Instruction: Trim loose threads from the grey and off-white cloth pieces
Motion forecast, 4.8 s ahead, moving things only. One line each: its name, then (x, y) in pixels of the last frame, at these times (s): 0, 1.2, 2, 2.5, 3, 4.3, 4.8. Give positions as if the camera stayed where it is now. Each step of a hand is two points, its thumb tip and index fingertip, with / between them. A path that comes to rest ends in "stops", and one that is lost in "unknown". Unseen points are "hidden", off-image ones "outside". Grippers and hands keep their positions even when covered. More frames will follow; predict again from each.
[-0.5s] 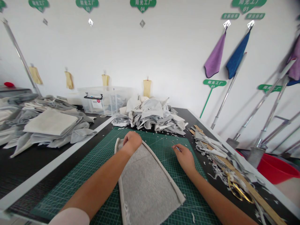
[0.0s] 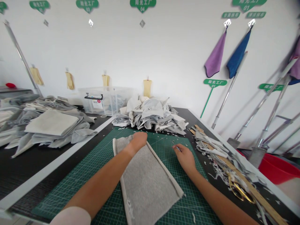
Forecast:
grey cloth piece with off-white edges: (142, 172) (140, 160) (141, 161) (142, 161) (142, 162) stops
left hand: (144, 137)/(145, 139) (163, 147)/(161, 147) (164, 146)/(165, 145) (167, 145)/(168, 147) (169, 149)/(170, 147) (169, 145)/(169, 146) (167, 142)/(167, 142)

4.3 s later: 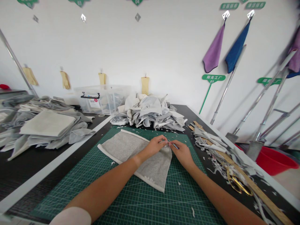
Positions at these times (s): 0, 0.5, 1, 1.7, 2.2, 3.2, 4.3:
grey cloth piece with off-white edges: (142, 161) (142, 161) (142, 162) (141, 162) (141, 162) (141, 162) (140, 152)
small blue thread snips: (175, 146) (172, 144) (171, 144) (170, 144) (170, 144) (174, 144) (163, 157)
left hand: (168, 142)/(168, 143) (165, 139)/(166, 139) (165, 140)/(167, 141) (166, 141)/(167, 142) (165, 141)/(167, 142) (166, 142)/(167, 143) (161, 115)/(163, 115)
right hand: (171, 143)/(169, 145) (170, 143)/(171, 150) (170, 143)/(172, 150) (170, 144)/(172, 150) (170, 144)/(172, 150) (169, 144)/(170, 146) (159, 158)/(160, 164)

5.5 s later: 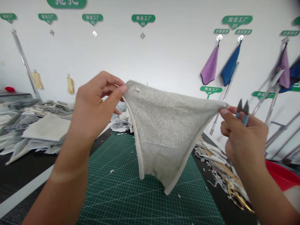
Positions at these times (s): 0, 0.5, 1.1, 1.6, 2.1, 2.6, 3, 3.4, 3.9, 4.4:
grey cloth piece with off-white edges: (162, 141) (165, 179) (149, 181) (149, 183) (148, 186) stops
small blue thread snips: (242, 114) (289, 111) (173, 143) (172, 149) (171, 150) (171, 149) (169, 150) stops
right hand: (222, 110)/(225, 110) (248, 109)/(267, 123) (168, 144)/(169, 146) (167, 148)/(165, 150) (166, 149)/(165, 150) (167, 147)/(167, 151) (165, 148)/(167, 154) (165, 148)/(166, 154) stops

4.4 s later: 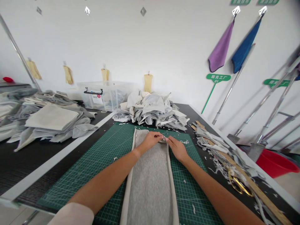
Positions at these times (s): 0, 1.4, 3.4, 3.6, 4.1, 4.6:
grey cloth piece with off-white edges: (151, 172) (151, 172) (146, 159) stops
small blue thread snips: (169, 140) (171, 139) (184, 145) (185, 147) stops
left hand: (164, 137)/(164, 138) (164, 136)/(165, 137) (133, 131)/(132, 131) (151, 140)/(154, 141) (175, 148)/(175, 145) (175, 143)/(174, 146)
right hand: (167, 139)/(170, 145) (166, 138)/(167, 140) (179, 146)/(183, 151) (180, 148)/(182, 147) stops

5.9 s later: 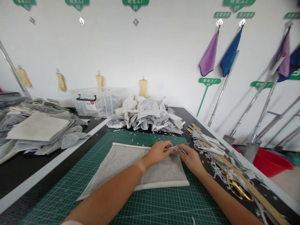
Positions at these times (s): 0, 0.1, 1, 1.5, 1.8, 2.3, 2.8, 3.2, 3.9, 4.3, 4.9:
left hand: (173, 151)/(173, 149) (174, 152)/(174, 147) (175, 151)/(174, 148) (171, 147)/(172, 151) (170, 146)/(171, 148) (172, 150)/(172, 149) (171, 147)/(171, 150) (171, 148)/(172, 149) (171, 147)/(171, 149) (171, 151)/(172, 150) (170, 145)/(171, 149)

